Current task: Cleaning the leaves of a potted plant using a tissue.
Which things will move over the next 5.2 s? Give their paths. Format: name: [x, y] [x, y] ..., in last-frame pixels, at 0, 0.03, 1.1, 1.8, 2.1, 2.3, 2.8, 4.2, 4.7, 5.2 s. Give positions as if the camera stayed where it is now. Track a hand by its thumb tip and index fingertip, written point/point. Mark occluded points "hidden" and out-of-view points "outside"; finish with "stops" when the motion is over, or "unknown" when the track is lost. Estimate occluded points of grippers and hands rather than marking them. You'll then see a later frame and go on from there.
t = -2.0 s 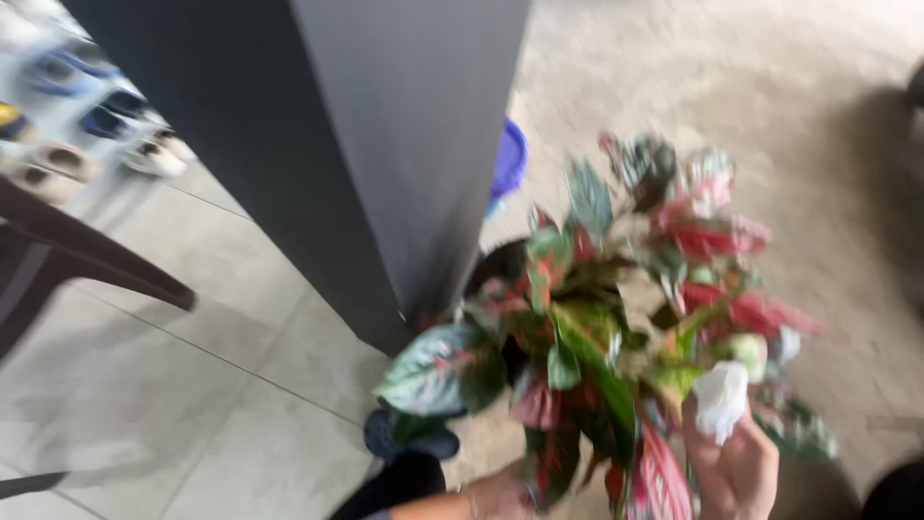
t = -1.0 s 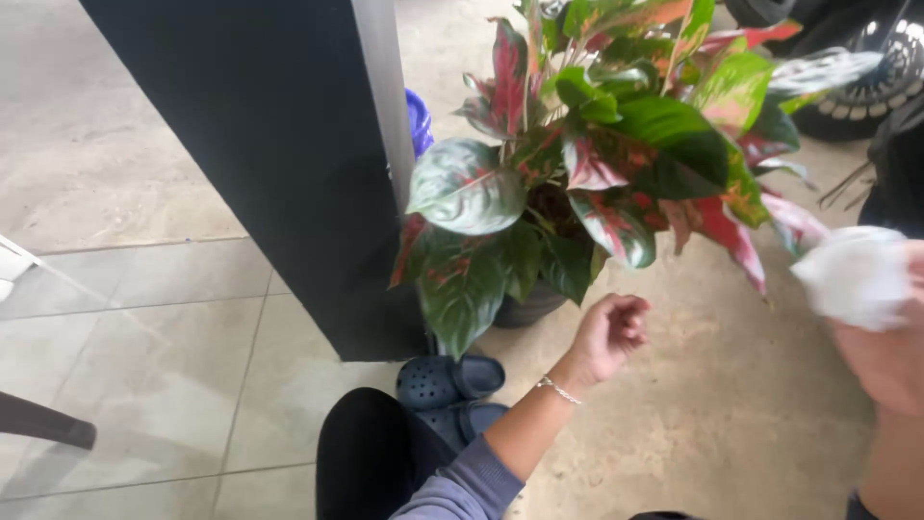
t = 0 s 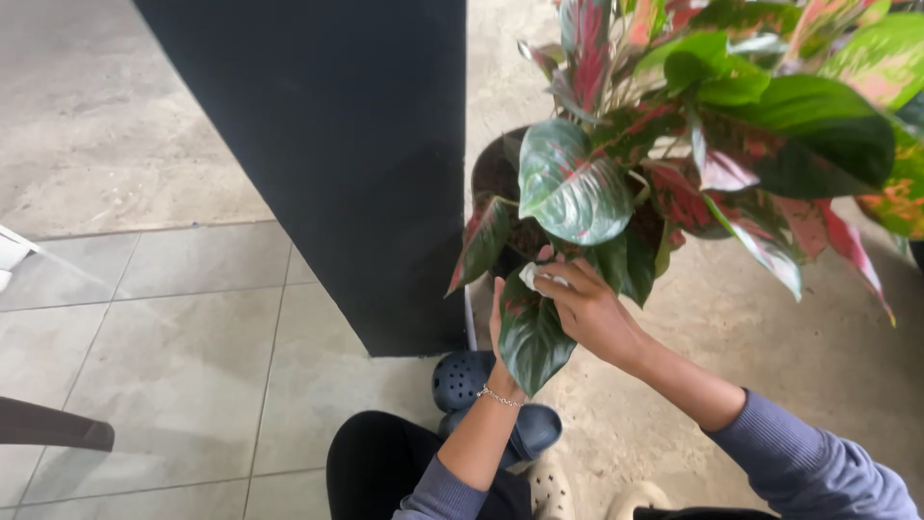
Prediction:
white tissue: [531, 274] [529, 275] [533, 281] [496, 316] [496, 282] [495, 274] [487, 333] [492, 401] [517, 270] [519, 325]
left hand: [498, 276]/[541, 260] [498, 274]/[544, 253] [485, 269]/[541, 248] [482, 271]/[541, 242] [503, 286]/[531, 256] [523, 306]/[530, 285] [492, 284]/[529, 249] [478, 271]/[517, 249] [467, 279]/[504, 255] [457, 280]/[496, 252]
right hand: [556, 304]/[534, 290] [555, 307]/[533, 292] [562, 312]/[538, 298] [532, 324]/[510, 308] [532, 309]/[508, 286] [525, 309]/[501, 286] [525, 355]/[496, 337] [526, 381]/[503, 376] [554, 291]/[528, 278] [552, 358]/[528, 330]

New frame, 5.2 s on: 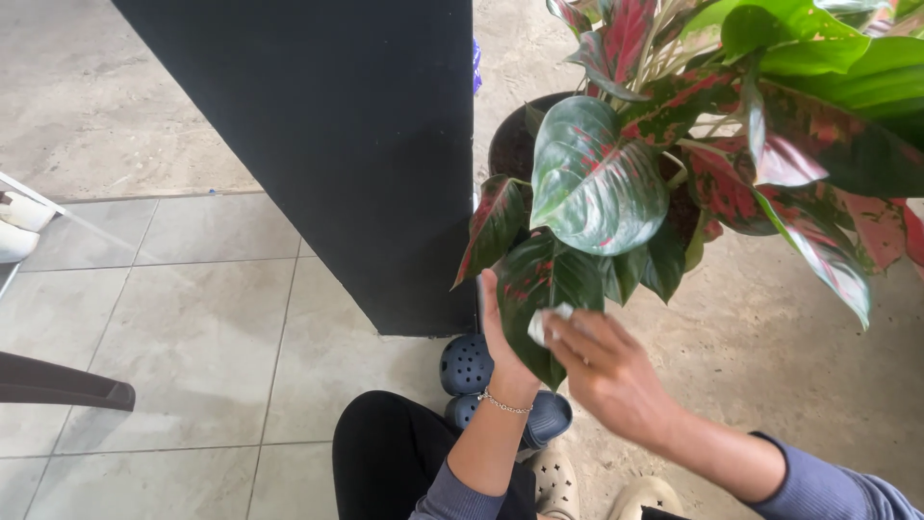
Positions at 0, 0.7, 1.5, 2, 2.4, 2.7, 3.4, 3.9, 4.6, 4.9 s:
white tissue: [546, 324] [565, 277] [537, 372] [636, 272] [625, 233] [633, 240] hidden hidden [582, 245] [597, 266]
left hand: [486, 271]/[529, 246] [495, 281]/[543, 265] [500, 296]/[531, 280] [525, 295]/[544, 273] [538, 264]/[555, 243] [543, 267]/[563, 246] [544, 248]/[563, 227] [539, 258]/[554, 240] [534, 268]/[550, 250] [538, 269]/[556, 250]
right hand: [577, 362]/[555, 330] [594, 312]/[569, 289] [570, 403]/[549, 373] [664, 286]/[643, 271] [645, 244]/[628, 222] [620, 234]/[602, 216] [583, 285]/[561, 269] [592, 265]/[574, 247] [614, 276]/[587, 258] [619, 300]/[601, 283]

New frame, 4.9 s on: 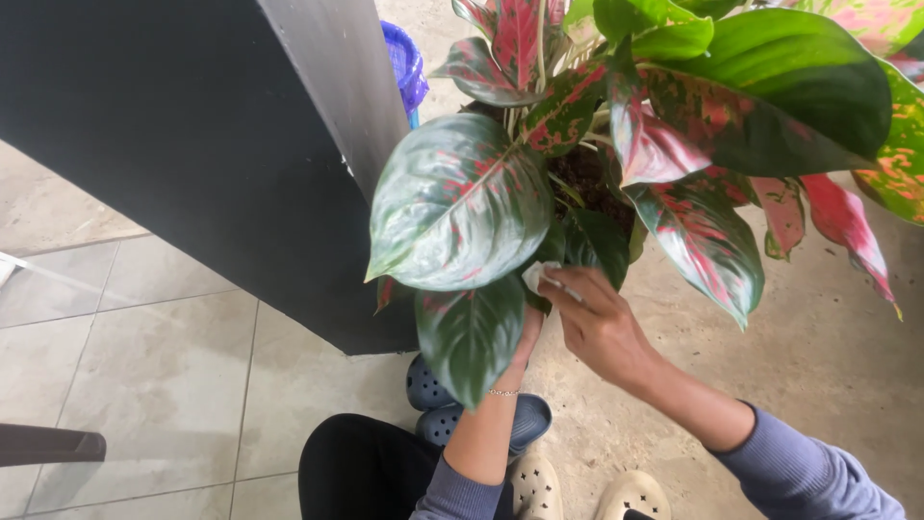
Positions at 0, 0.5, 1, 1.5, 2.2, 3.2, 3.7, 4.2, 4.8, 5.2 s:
white tissue: [539, 277] [554, 271] [527, 264] [530, 304] [589, 317] hidden hidden hidden [444, 238] [469, 242]
left hand: [491, 283]/[507, 262] [500, 276]/[515, 256] [499, 264]/[513, 236] [483, 290]/[501, 265] [444, 303]/[473, 282] [454, 196]/[464, 182] [422, 199]/[449, 182] [424, 199]/[467, 189] [427, 189]/[477, 186] [421, 195]/[482, 186]
right hand: [563, 310]/[543, 294] [584, 297]/[560, 287] [543, 289]/[526, 264] [567, 311]/[538, 299] [631, 335]/[594, 329] [493, 210]/[493, 189] [480, 241]/[464, 222] [472, 229]/[464, 212] [474, 252]/[449, 238] [500, 266]/[472, 250]

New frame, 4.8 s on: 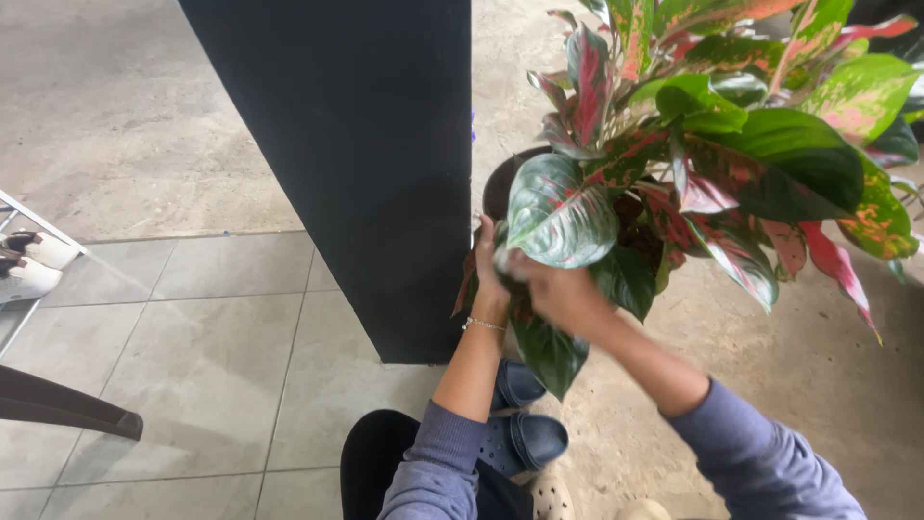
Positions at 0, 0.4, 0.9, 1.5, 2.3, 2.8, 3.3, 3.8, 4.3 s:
white tissue: [505, 260] [527, 266] [578, 309] [502, 335] [563, 307] [536, 267] [527, 259] [517, 251] [495, 303]
left hand: [483, 213]/[531, 215] [480, 217]/[537, 215] [496, 317]/[526, 284] [468, 296]/[461, 283] [485, 227]/[500, 205] [489, 255]/[533, 242] [491, 254]/[531, 245] [493, 251]/[518, 222] [488, 245]/[518, 220]
right hand: [532, 277]/[510, 261] [554, 292]/[529, 274] [605, 319]/[577, 302] [513, 331]/[495, 324] [572, 300]/[558, 291] [548, 279]/[534, 263] [539, 278]/[531, 260] [531, 287]/[515, 262] [524, 317]/[502, 291]

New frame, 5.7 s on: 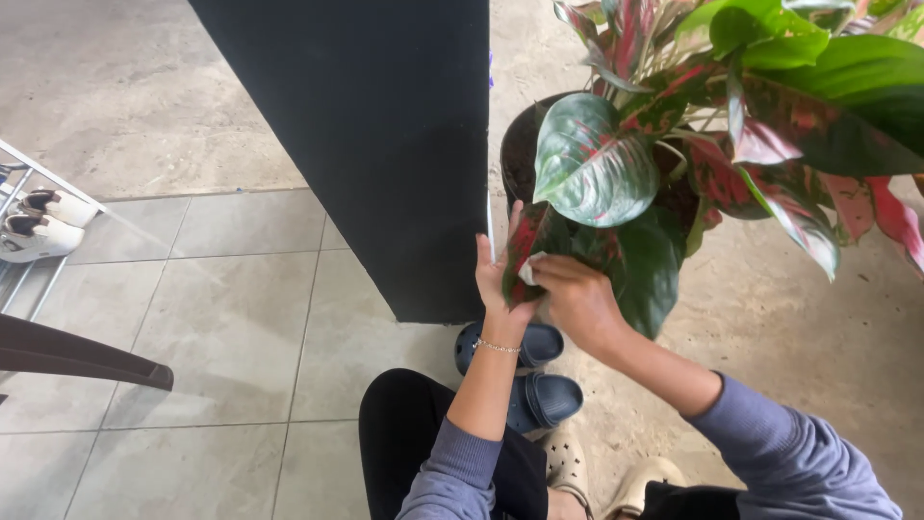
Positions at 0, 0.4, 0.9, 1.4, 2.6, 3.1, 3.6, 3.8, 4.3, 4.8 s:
white tissue: [530, 269] [509, 291] [531, 256] [591, 237] [636, 225] [615, 226] [632, 228] [630, 232] [647, 230] [609, 298]
left hand: [480, 234]/[520, 205] [478, 231]/[520, 204] [473, 230]/[514, 224] [476, 249]/[517, 223] [612, 255]/[601, 232] [613, 270]/[615, 253] [627, 256]/[627, 223] [617, 252]/[620, 223] [590, 247]/[614, 233] [580, 252]/[592, 243]
right hand: [543, 306]/[529, 291] [533, 311]/[520, 298] [548, 269]/[525, 262] [606, 239]/[595, 220] [649, 233]/[644, 215] [618, 248]/[609, 231] [646, 243]/[628, 236] [632, 252]/[612, 240] [671, 227]/[652, 225] [632, 303]/[617, 297]

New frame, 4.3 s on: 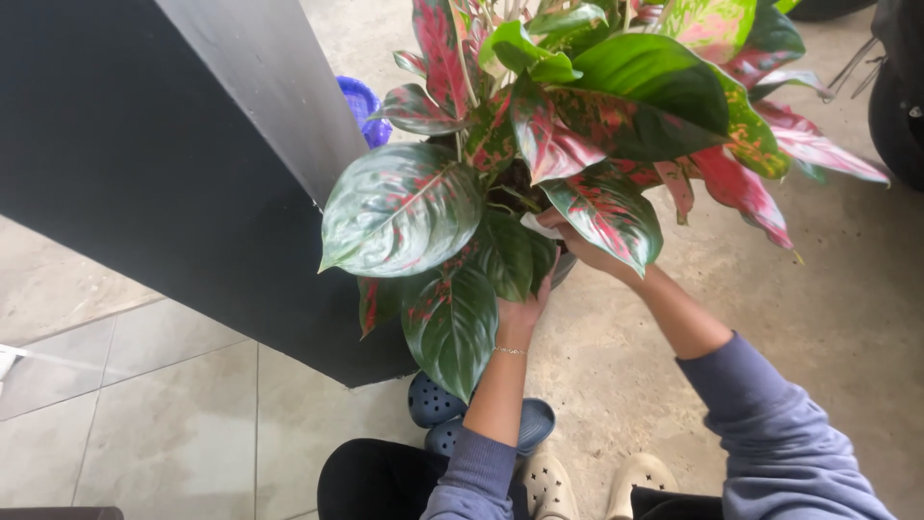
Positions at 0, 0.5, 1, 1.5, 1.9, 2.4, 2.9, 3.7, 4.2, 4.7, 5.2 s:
white tissue: [539, 225] [523, 297] [564, 328] [620, 260] [619, 224] [574, 237] [511, 255] [488, 203] [515, 192] [534, 219] [549, 204]
left hand: [497, 250]/[516, 232] [490, 256]/[500, 245] [490, 259]/[505, 239] [539, 249]/[547, 237] [552, 244]/[558, 236] [498, 242]/[528, 220] [485, 243]/[502, 205] [464, 240]/[501, 208] [456, 229]/[494, 187] [481, 224]/[490, 179] [482, 178]/[503, 143]
right hand: [559, 219]/[542, 220] [544, 297]/[529, 294] [571, 303]/[556, 300] [627, 262]/[611, 253] [619, 235]/[612, 199] [553, 228]/[548, 195] [545, 278]/[516, 276] [521, 227]/[493, 214] [541, 220]/[516, 213] [578, 226]/[540, 204] [573, 200]/[549, 185]

